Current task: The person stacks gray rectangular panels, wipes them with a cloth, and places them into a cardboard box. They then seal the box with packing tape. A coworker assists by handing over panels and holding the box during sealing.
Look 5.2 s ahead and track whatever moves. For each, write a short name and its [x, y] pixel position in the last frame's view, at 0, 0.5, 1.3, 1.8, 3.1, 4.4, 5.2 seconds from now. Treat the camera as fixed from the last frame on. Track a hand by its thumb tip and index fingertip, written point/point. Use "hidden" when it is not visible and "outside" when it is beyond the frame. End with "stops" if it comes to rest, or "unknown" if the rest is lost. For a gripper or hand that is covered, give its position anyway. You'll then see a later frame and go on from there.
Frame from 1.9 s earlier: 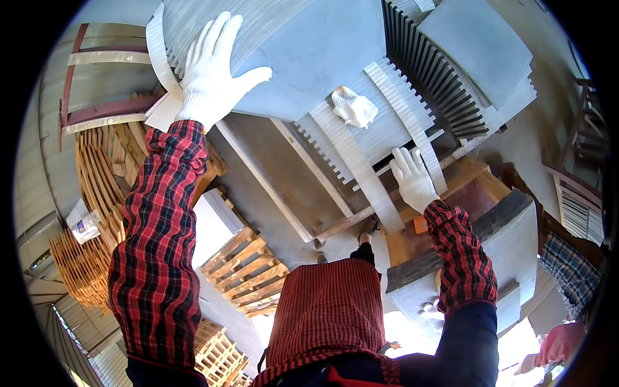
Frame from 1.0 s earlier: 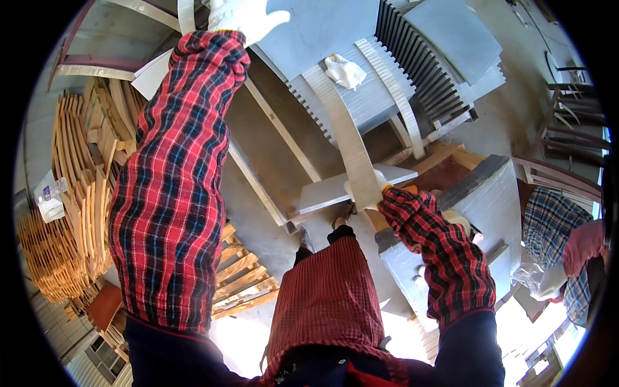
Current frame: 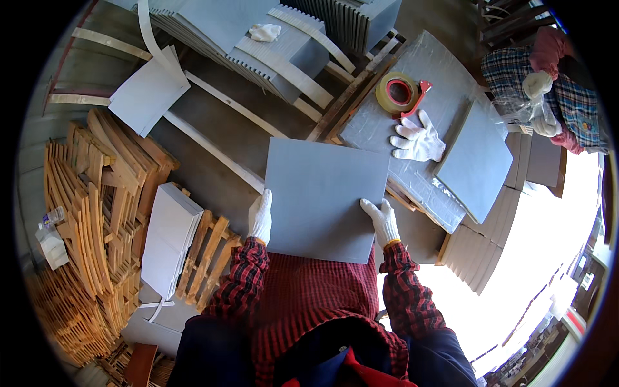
gray square panel: [324, 198] [333, 183] [353, 174] [361, 179] [353, 172] [357, 168] [364, 175]
loose white wiping glove: [420, 140] [420, 134] [377, 144] [339, 213] [387, 226] [390, 233] [389, 249]
left hand: [268, 192]/[275, 194] [278, 166]/[276, 173] [310, 160]/[303, 162] [312, 155]/[318, 166] [306, 148]/[306, 159] [316, 147]/[319, 160] [315, 164]/[322, 175]
right hand: [364, 202]/[369, 201] [414, 138]/[424, 125] [364, 140]/[387, 120] [320, 230]/[327, 198] [372, 227]/[390, 210] [387, 235]/[398, 222] [390, 248]/[386, 240]

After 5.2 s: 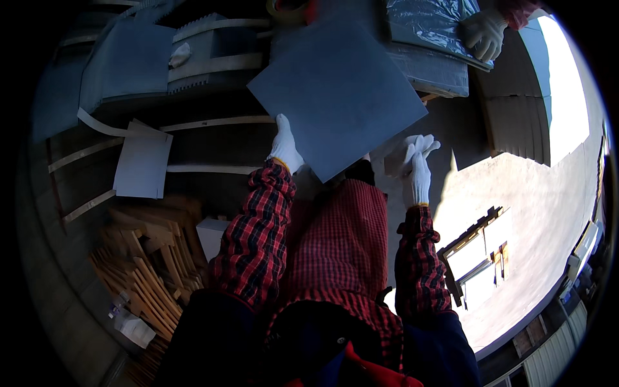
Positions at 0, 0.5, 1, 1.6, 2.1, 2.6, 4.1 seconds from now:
gray square panel: [337, 95] [354, 100] [318, 116] [320, 91] [325, 89] [323, 90] [322, 82]
loose white wiping glove: [414, 153] [392, 159] [387, 136] [399, 97] [411, 120] [365, 48] [365, 53]
left hand: [280, 115]/[300, 121] [289, 113]/[305, 119] [257, 153]/[269, 149] [281, 96]/[270, 87] [324, 51]/[322, 29] stops
right hand: [416, 151]/[410, 147] [397, 151]/[379, 149] [383, 131]/[382, 128] [389, 92]/[387, 104] [404, 129]/[410, 120] [360, 55]/[373, 62] [360, 62]/[374, 67]

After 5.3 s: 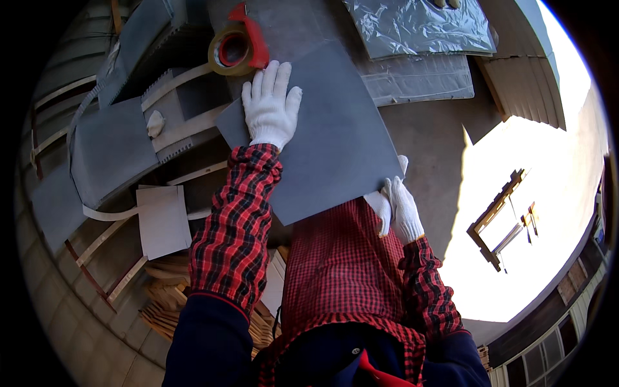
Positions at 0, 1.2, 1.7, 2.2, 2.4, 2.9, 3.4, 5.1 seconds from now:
gray square panel: [311, 134] [291, 111] [276, 108] [281, 98] [279, 91] [280, 100] [281, 92] [281, 92]
loose white wiping glove: [385, 201] [354, 186] [394, 154] [237, 69] [213, 98] [294, 43] [417, 207] [329, 76]
red tape dispenser with tape roll: [237, 48] [233, 4] outside stops
left hand: [295, 89]/[286, 65] [243, 19]/[212, 6] [250, 157]/[249, 157] [257, 143]/[257, 150] [256, 144]/[257, 148] [256, 143]/[257, 149] [264, 164]/[265, 161] [260, 333]/[261, 329]
right hand: [396, 179]/[383, 176] [364, 147]/[351, 154] [388, 153]/[395, 148] [225, 78]/[219, 56] [209, 119]/[187, 102] [282, 57]/[270, 34] [410, 206]/[411, 190] [307, 83]/[311, 75]

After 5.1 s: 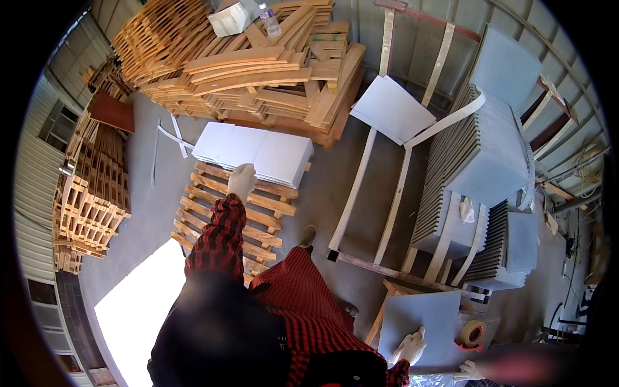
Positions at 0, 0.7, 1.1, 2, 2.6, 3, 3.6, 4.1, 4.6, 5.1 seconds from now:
loose white wiping glove: [408, 345] [373, 333] [351, 324] [316, 367] [291, 368] [310, 373] [333, 379] [378, 377] [396, 358] [402, 357]
clear plastic bottle with purple label: [270, 21] [270, 21] [265, 24] [389, 326] [390, 357] [391, 357] [396, 354] [410, 350] [441, 320] [427, 317]
left hand: [251, 165]/[253, 166] [275, 27]/[252, 28] [271, 25]/[264, 22] [374, 331]/[392, 310] [383, 358]/[392, 335] [385, 359]/[391, 336] [393, 357]/[398, 335] [408, 354]/[412, 331] [430, 324]/[445, 303] [404, 319]/[419, 312]
right hand: [413, 335]/[414, 335] [363, 203]/[371, 204] [363, 311]/[367, 322] [325, 364]/[325, 367] [303, 372]/[301, 370] [321, 378]/[318, 375] [344, 380]/[348, 380] [387, 374]/[402, 379] [391, 356]/[402, 356] [402, 354]/[413, 354]

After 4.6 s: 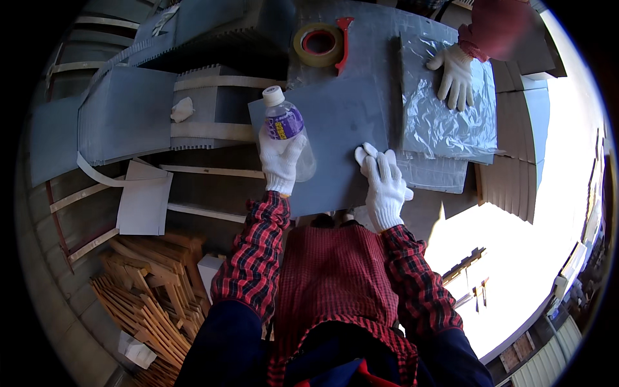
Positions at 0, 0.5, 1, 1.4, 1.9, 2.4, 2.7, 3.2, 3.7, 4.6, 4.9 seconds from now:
loose white wiping glove: [377, 166] [367, 152] [364, 128] [365, 92] [370, 104] [385, 171] [400, 205] [398, 220] [396, 228] [362, 269] [354, 277]
clear plastic bottle with purple label: [288, 134] [294, 148] [291, 153] [290, 150] [289, 149] [289, 143] [283, 140] [283, 134] [286, 135] [213, 277] [175, 325]
left hand: [306, 140]/[274, 120] [314, 169]/[301, 149] [310, 174]/[300, 155] [311, 174]/[304, 153] [312, 173]/[301, 148] [308, 166]/[293, 142] [297, 155]/[280, 133] [299, 147]/[276, 128] [306, 145]/[275, 125] [235, 263]/[211, 259] [190, 303]/[178, 306]
right hand: [375, 175]/[373, 159] [367, 163]/[366, 145] [361, 142]/[358, 122] [357, 105]/[355, 88] [363, 114]/[359, 101] [367, 182]/[367, 163] [364, 199]/[369, 182] [370, 193]/[372, 180] [377, 199]/[375, 182] [365, 247]/[371, 235] [359, 250]/[365, 240]

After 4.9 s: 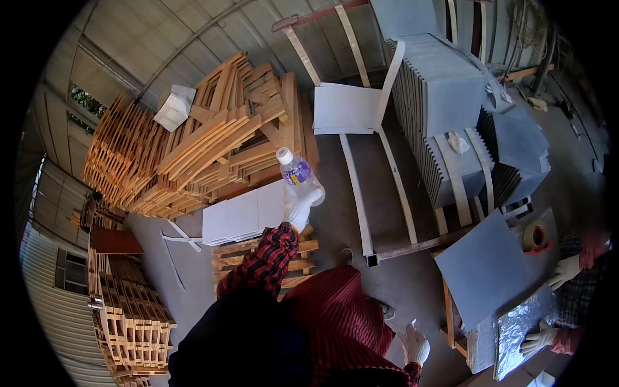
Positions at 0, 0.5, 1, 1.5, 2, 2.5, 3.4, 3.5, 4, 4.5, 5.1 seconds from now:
gray square panel: [486, 268] [486, 268] [486, 268] [486, 268] [486, 268] [486, 268] [486, 270] [487, 274] [527, 270] [524, 246] [523, 314]
loose white wiping glove: [408, 339] [386, 279] [338, 189] [216, 136] [201, 130] [209, 122] [209, 122] [209, 122] [209, 122] hidden hidden
clear plastic bottle with purple label: [301, 177] [205, 129] [202, 115] stops
left hand: [318, 191]/[300, 174] [222, 131]/[206, 133] [218, 122]/[202, 127] [260, 162]/[268, 162] [207, 137]/[197, 136] [238, 138]/[237, 136] [435, 256]/[436, 237] [434, 258]/[440, 239] [484, 229]/[491, 212] [497, 220]/[491, 212] [509, 283]/[499, 281]
right hand: [405, 331]/[412, 333] [397, 271]/[395, 283] [359, 200]/[362, 202] [269, 169]/[269, 159] [379, 207]/[386, 204] [381, 291]/[388, 292] [464, 326]/[466, 324] [464, 330]/[467, 327] [532, 326]/[532, 321] [522, 293]/[517, 296] [510, 356]/[504, 354]

